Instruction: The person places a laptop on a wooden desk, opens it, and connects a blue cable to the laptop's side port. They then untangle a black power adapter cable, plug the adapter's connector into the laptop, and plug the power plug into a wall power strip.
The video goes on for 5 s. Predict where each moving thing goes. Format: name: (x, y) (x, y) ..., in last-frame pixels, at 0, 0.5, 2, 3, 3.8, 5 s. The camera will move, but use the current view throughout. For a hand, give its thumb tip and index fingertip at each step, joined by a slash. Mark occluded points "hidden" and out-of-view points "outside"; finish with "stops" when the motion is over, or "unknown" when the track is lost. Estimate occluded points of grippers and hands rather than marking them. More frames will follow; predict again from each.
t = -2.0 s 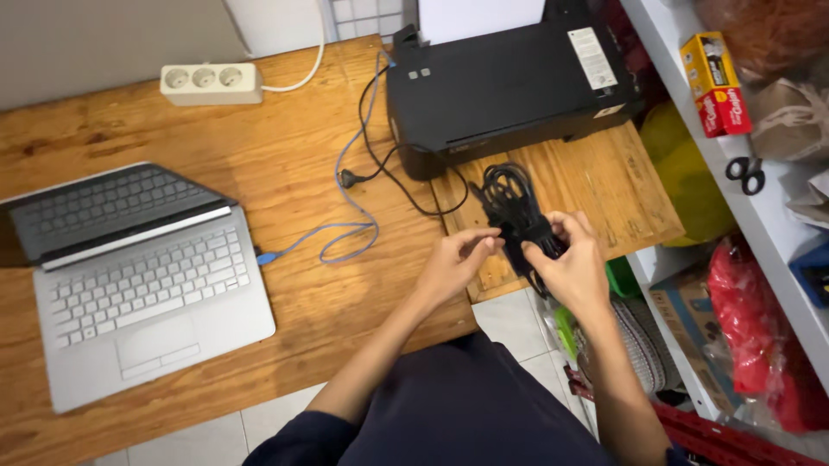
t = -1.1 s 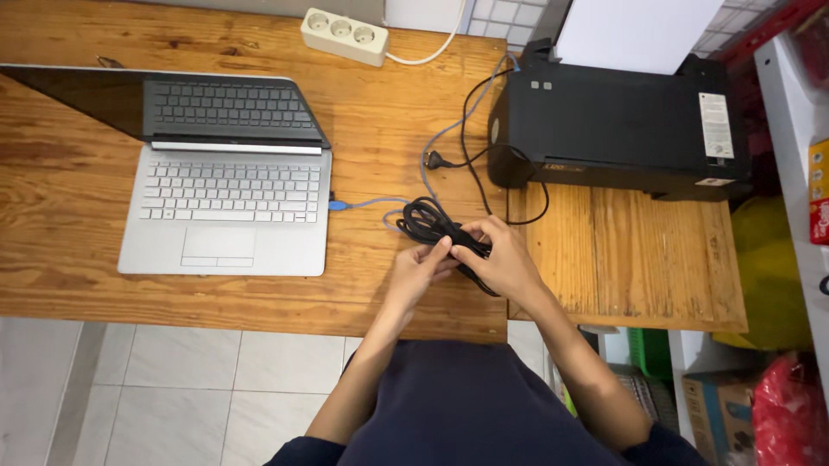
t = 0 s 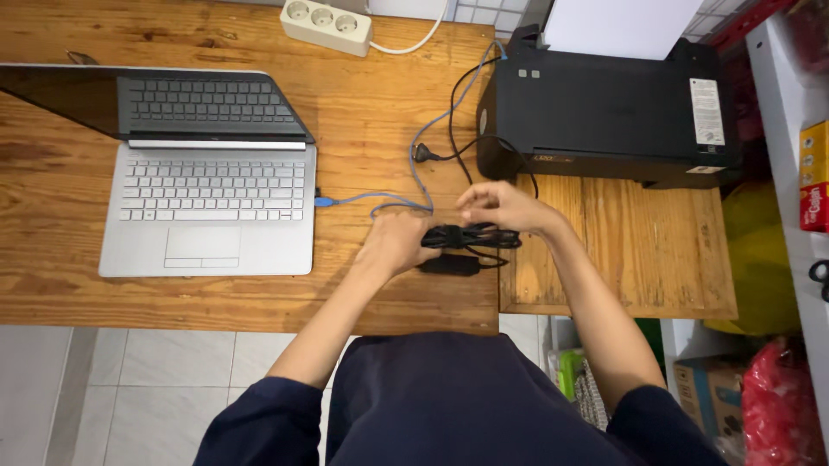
black power adapter with cable: (456, 246) (444, 253) (450, 240) (446, 239) (462, 240) (435, 236)
left hand: (436, 254)/(432, 229) (440, 255)/(431, 250) (439, 253)/(431, 230) (439, 254)/(435, 217) (446, 259)/(447, 234) (415, 248)/(417, 214)
right hand: (465, 218)/(460, 210) (453, 240)/(442, 234) (448, 224)/(456, 224) (443, 226)/(460, 209) (476, 231)/(476, 239) (467, 204)/(472, 191)

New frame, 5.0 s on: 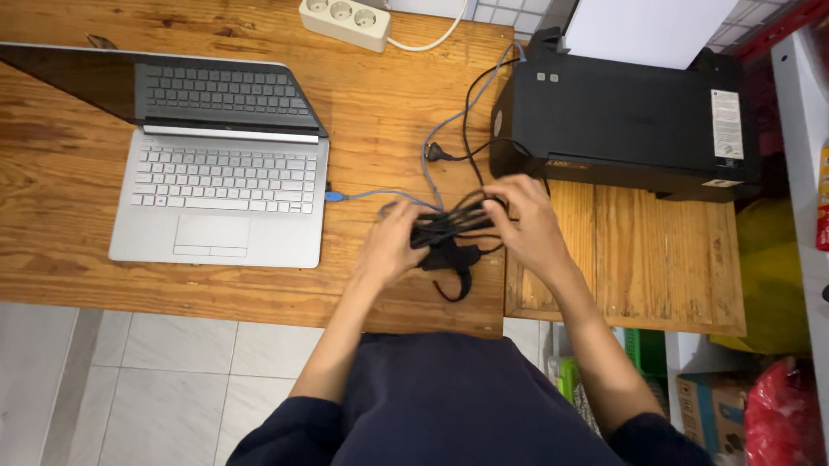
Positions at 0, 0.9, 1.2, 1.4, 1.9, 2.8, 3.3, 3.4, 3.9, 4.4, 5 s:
black power adapter with cable: (449, 236) (442, 237) (442, 220) (442, 222) (438, 223) (443, 223) (468, 241) (472, 246) (468, 255) (463, 243) (465, 245)
left hand: (428, 247)/(432, 213) (412, 246)/(378, 200) (391, 237)/(386, 232) (382, 230)/(391, 232) (384, 184)/(398, 191) (367, 191)/(376, 195) (409, 191)/(410, 195) (415, 189)/(415, 189) (413, 201)/(403, 184) (539, 276)/(545, 251) (432, 180)/(438, 182)
right hand: (484, 206)/(489, 192) (530, 196)/(516, 202) (497, 239)/(492, 235) (498, 241)/(492, 243) (493, 245)/(512, 222) (539, 148)/(546, 155) (552, 202)/(557, 203) (547, 207)/(551, 206) (530, 258)/(538, 261) (555, 273)/(549, 281) (574, 212)/(563, 219)

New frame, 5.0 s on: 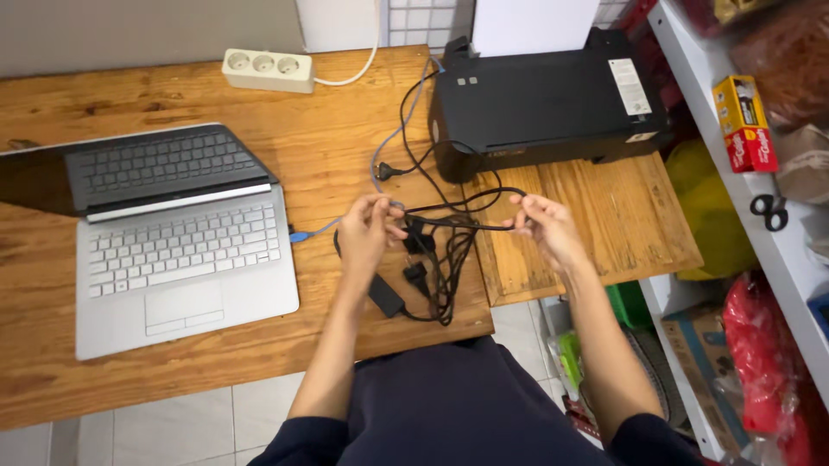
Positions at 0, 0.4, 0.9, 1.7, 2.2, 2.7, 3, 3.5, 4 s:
black power adapter with cable: (434, 252) (426, 271) (417, 249) (434, 256) (424, 259) (432, 260) (425, 241) (442, 251) (456, 254)
left hand: (387, 200)/(394, 200) (470, 234)/(450, 226) (343, 219)/(356, 227) (328, 225)/(334, 226) (336, 237)/(318, 222) (404, 210)/(401, 213) (293, 195)/(301, 198) (263, 236)/(278, 253) (447, 252)/(444, 237)
right hand: (524, 198)/(516, 207) (490, 202)/(476, 205) (560, 190)/(542, 197) (535, 203)/(549, 188) (427, 227)/(441, 233) (460, 237)/(456, 228) (578, 175)/(569, 187) (590, 180)/(583, 189) (552, 199)/(545, 196)

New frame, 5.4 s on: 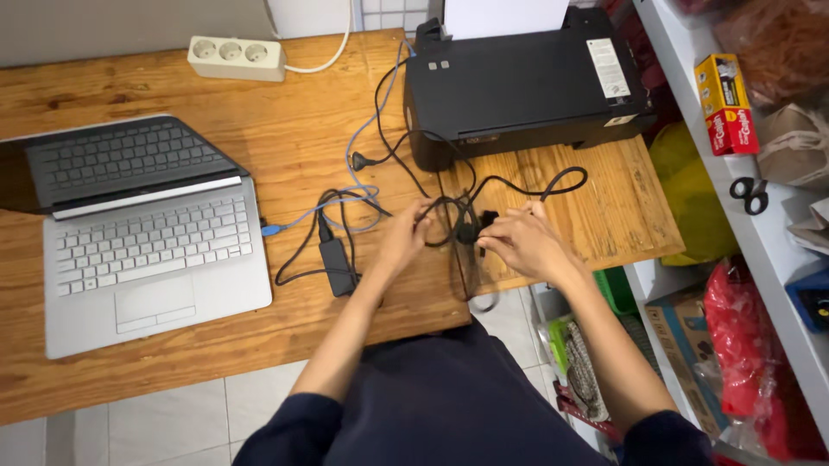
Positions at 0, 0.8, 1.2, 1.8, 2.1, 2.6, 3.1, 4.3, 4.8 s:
black power adapter with cable: (440, 233) (421, 237) (417, 239) (412, 237) (395, 228) (399, 237) (379, 221) (323, 168) (315, 69)
left hand: (429, 218)/(430, 201) (432, 212)/(427, 215) (435, 221)/(429, 221) (417, 210)/(410, 210) (381, 211)/(376, 206) (404, 211)/(419, 219) (377, 196)/(388, 186) (267, 96)/(273, 97) (221, 59)/(178, 77)
right hand: (481, 244)/(484, 241) (472, 234)/(473, 230) (469, 241)/(471, 236) (486, 222)/(484, 219) (550, 177)/(538, 179) (504, 187)/(494, 191) (412, 237)/(409, 220) (280, 47)/(281, 41) (255, 1)/outside

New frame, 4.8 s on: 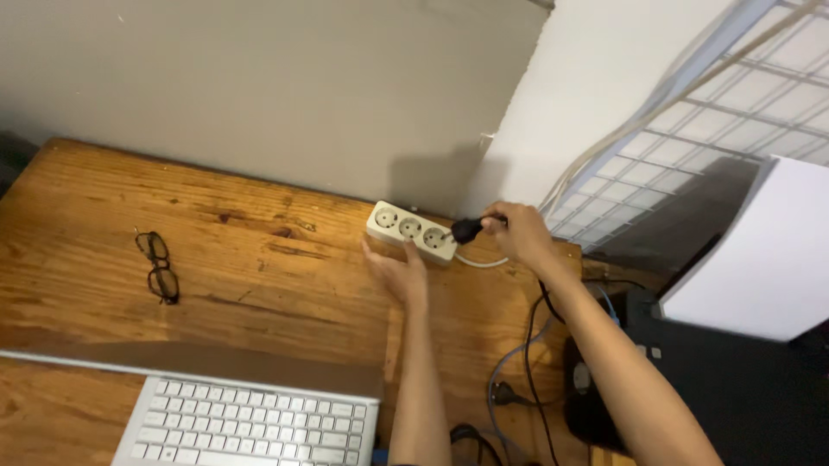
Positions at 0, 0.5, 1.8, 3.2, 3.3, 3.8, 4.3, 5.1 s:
black power adapter with cable: (518, 304) (508, 277) (462, 340) (444, 337) (444, 338) (456, 345) (459, 347) (468, 354)
white three-socket power strip: (412, 233) (410, 242) (415, 250) (404, 248) (403, 249) (427, 259) (434, 262) (433, 263)
left hand: (410, 240)/(359, 242) (402, 242)/(357, 233) (397, 268)/(402, 257) (352, 273)/(350, 255) (360, 268)/(351, 252) (392, 276)/(377, 264) (400, 277)/(390, 268) (399, 307)/(411, 298)
right hand: (482, 219)/(482, 212) (474, 216)/(473, 209) (411, 236)/(397, 227) (385, 234)/(377, 223) (382, 235)/(373, 223) (417, 242)/(399, 239) (428, 250)/(409, 242) (419, 250)/(409, 250)

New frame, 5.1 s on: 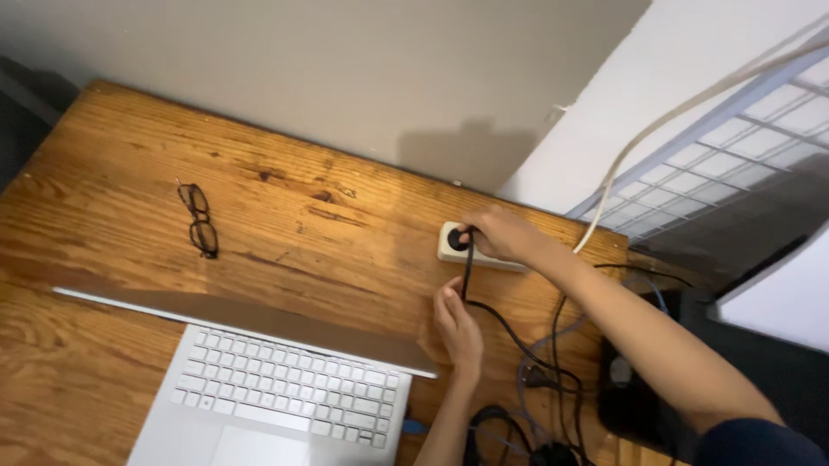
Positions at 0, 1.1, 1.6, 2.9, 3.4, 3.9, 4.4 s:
black power adapter with cable: (518, 343) (513, 349) (529, 363) outside outside outside outside
left hand: (449, 290)/(460, 281) (458, 287)/(467, 288) (460, 287)/(464, 288) (493, 462)/(486, 446) outside outside outside
right hand: (474, 233)/(463, 232) (472, 235)/(458, 231) (476, 254)/(476, 219) (597, 423)/(596, 409) outside outside outside

